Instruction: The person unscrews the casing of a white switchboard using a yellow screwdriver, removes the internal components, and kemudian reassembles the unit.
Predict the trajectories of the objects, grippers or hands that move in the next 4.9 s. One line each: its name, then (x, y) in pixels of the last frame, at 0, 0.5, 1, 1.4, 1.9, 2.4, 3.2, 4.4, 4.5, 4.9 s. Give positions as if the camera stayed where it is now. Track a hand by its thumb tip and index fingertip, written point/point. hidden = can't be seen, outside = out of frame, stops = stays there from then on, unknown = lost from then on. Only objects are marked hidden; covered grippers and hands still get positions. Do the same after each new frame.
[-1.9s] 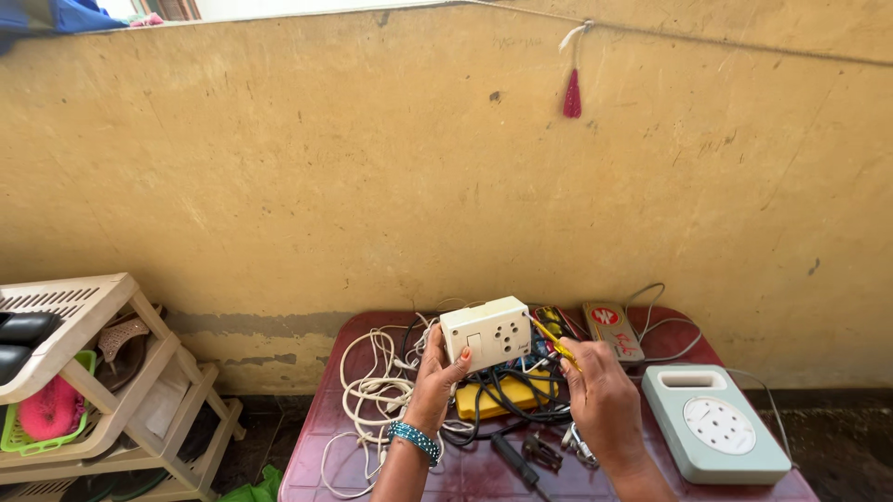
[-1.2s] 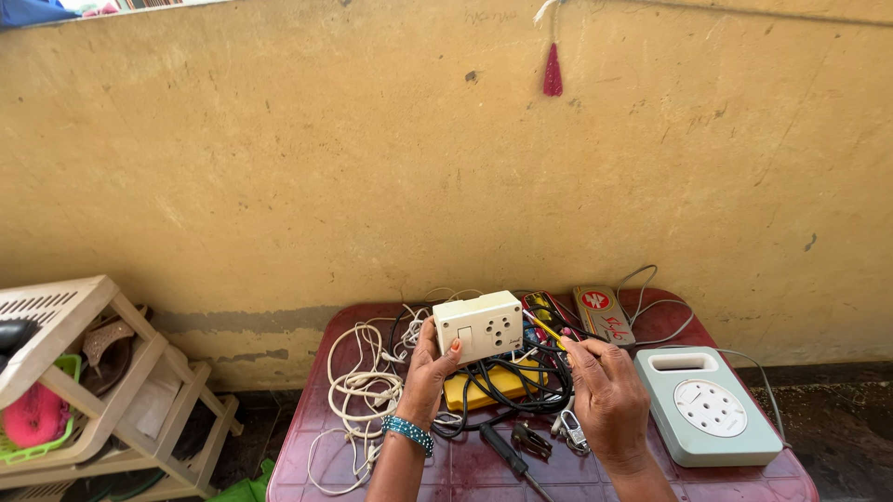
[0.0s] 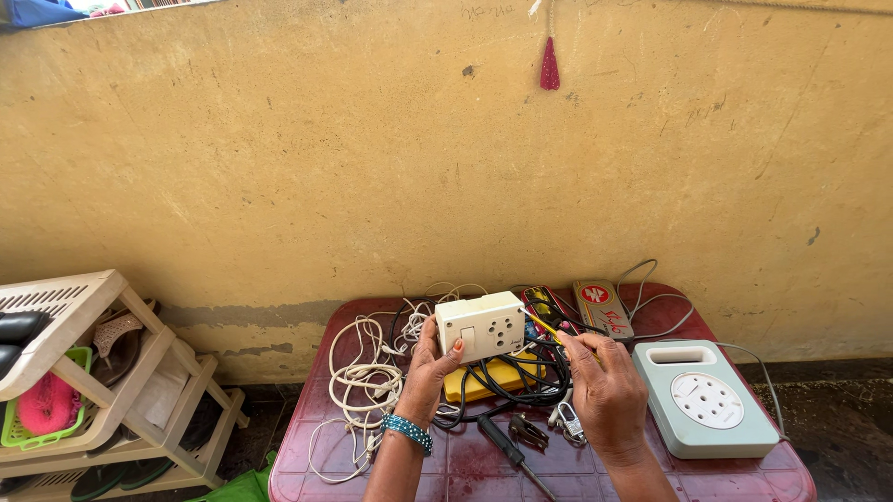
yellow screwdriver: (553, 333) (553, 333) (561, 333) (565, 337) (553, 335) (560, 342) (552, 339) (559, 350) (559, 359) (572, 341)
left hand: (464, 342)/(451, 311) (464, 343)/(455, 312) (480, 348)/(450, 309) (496, 355)/(470, 316) (464, 344)/(453, 317) (462, 346)/(454, 322) (463, 348)/(455, 324) (484, 362)/(464, 323) (485, 360)/(465, 324) (457, 346)/(449, 322)
right hand: (569, 358)/(563, 331) (568, 358)/(563, 332) (569, 352)/(571, 330) (573, 357)/(574, 331) (567, 355)/(559, 332) (567, 355)/(563, 328) (564, 362)/(555, 335) (572, 351)/(564, 342) (572, 350)/(552, 348) (567, 351)/(570, 335)

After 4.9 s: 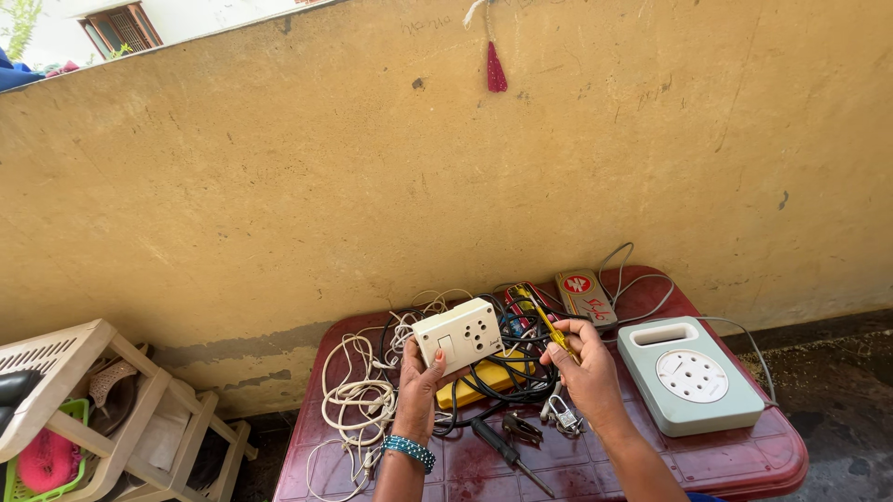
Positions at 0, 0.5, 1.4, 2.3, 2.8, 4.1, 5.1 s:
yellow screwdriver: (554, 332) (541, 345) (540, 343) (534, 337) (535, 338) (544, 339) (540, 345)
left hand: (442, 351)/(433, 328) (450, 354)/(436, 327) (460, 359)/(446, 333) (455, 357)/(443, 331) (461, 357)/(442, 329) (442, 354)/(435, 330) (454, 357)/(441, 333)
right hand: (549, 342)/(551, 326) (534, 352)/(533, 330) (550, 357)/(529, 335) (536, 354)/(534, 330) stops

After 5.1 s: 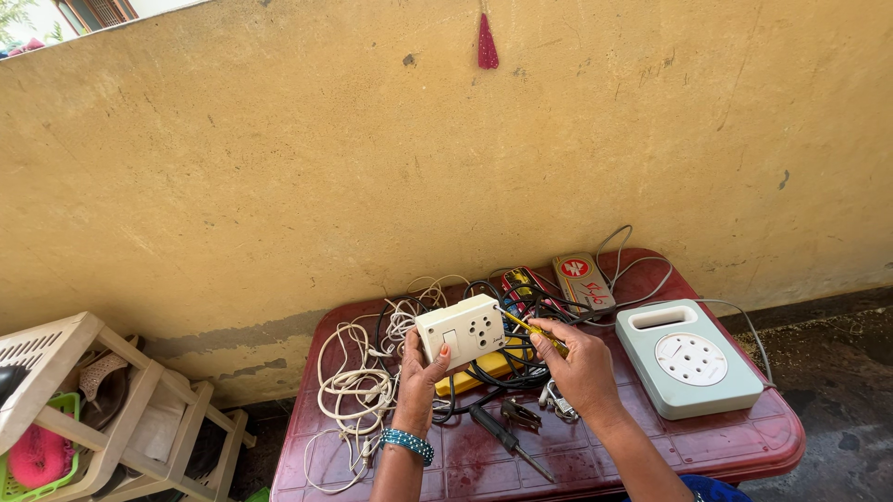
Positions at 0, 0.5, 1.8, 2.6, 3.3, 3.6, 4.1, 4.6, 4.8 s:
yellow screwdriver: (537, 332) (544, 334) (544, 333) (534, 328) (533, 333) (532, 330) (531, 329) (537, 332) (519, 328)
left hand: (449, 347)/(436, 322) (468, 348)/(443, 323) (460, 346)/(441, 323) (478, 360)/(450, 325) (438, 346)/(426, 327) (444, 347)/(430, 326) (450, 352)/(434, 326) (466, 362)/(438, 330) (456, 357)/(432, 325)
right hand: (533, 336)/(532, 321) (537, 337)/(536, 321) (539, 340)/(542, 323) (543, 331)/(533, 327) (532, 340)/(533, 323) (535, 340)/(532, 319) (548, 345)/(525, 323) (533, 340)/(533, 316) (530, 335)/(513, 331)

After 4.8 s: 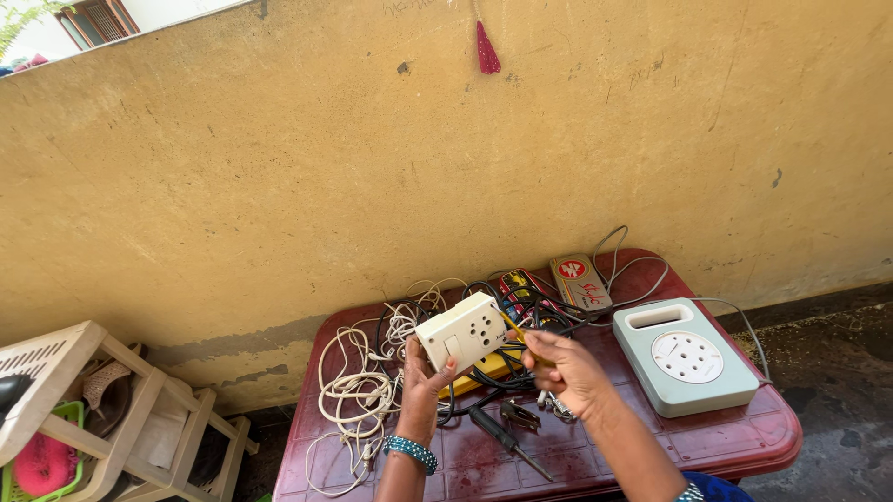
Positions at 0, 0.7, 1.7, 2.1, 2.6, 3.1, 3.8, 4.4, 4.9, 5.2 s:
white switchboard box: (462, 333) (445, 328) (447, 333) (450, 331) (450, 332) (459, 329) (440, 335) (444, 335) stops
yellow screwdriver: (519, 330) (522, 337) (521, 337) (519, 338) (515, 341) (525, 344) (540, 332) (528, 346) stops
left hand: (456, 359)/(433, 328) (426, 344)/(423, 332) (435, 348)/(425, 332) (440, 347)/(429, 332) (440, 345)/(427, 332) (458, 354)/(436, 327) (421, 350)/(420, 339) (429, 349)/(423, 335) stops
right hand: (530, 337)/(513, 334) (531, 351)/(521, 328) (537, 349)/(511, 335) (520, 350)/(522, 329) (523, 350)/(519, 332) (526, 352)/(530, 337) (534, 341)/(543, 326) (521, 352)/(522, 334) stops

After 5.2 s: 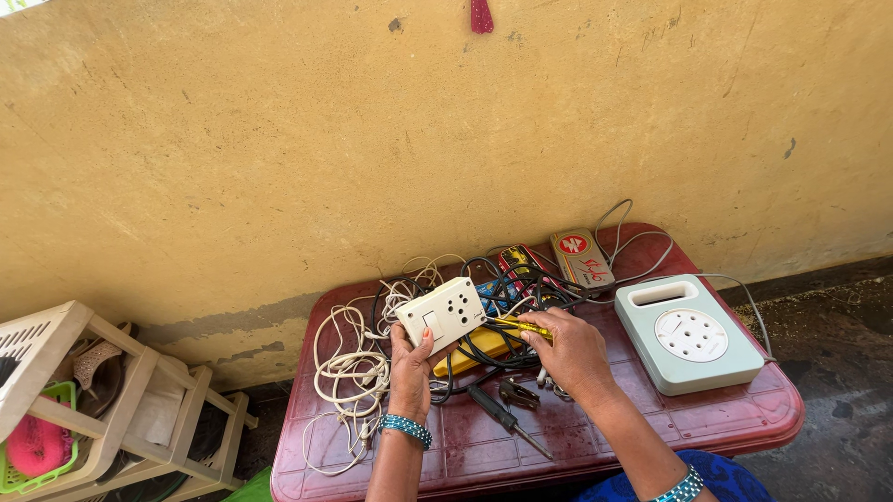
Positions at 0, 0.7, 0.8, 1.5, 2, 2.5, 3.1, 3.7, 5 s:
yellow screwdriver: (523, 326) (517, 328) (519, 327) (516, 339) (525, 323) (512, 325) (511, 328) (504, 324) (514, 325)
right hand: (522, 335)/(521, 318) (522, 339)/(517, 321) (524, 337)/(519, 320) (523, 330)/(506, 341) (523, 333)/(515, 310) (521, 337)/(508, 322) stops

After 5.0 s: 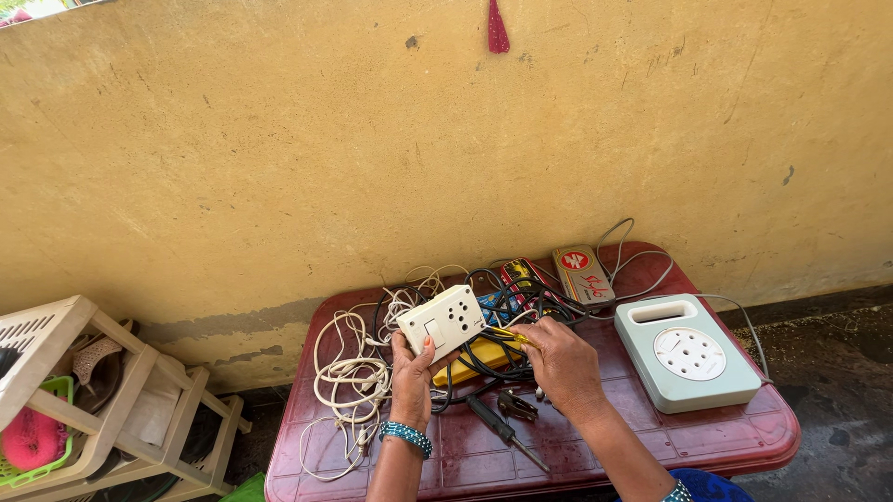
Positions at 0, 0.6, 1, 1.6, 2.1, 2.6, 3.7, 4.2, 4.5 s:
white switchboard box: (441, 323) (441, 322) (442, 322) (455, 322) (439, 323) (459, 322) (474, 325) (427, 318) (444, 319)
yellow screwdriver: (516, 336) (516, 341) (518, 340) (516, 335) (528, 311) (489, 343) (500, 362) (486, 357) (473, 375)
left hand: (429, 337)/(421, 323) (427, 336)/(419, 322) (431, 335)/(421, 322) (456, 351)/(419, 316) (429, 340)/(417, 322) (457, 346)/(433, 319) (476, 346)/(450, 321) (402, 335)/(406, 320) (416, 334)/(423, 321)
right hand: (524, 348)/(513, 328) (516, 350)/(515, 332) (518, 348)/(518, 332) (522, 343)/(523, 338) (533, 331)/(532, 322) (498, 355)/(489, 333) (507, 350)/(483, 354) (488, 372)/(482, 344) (477, 390)/(465, 365)

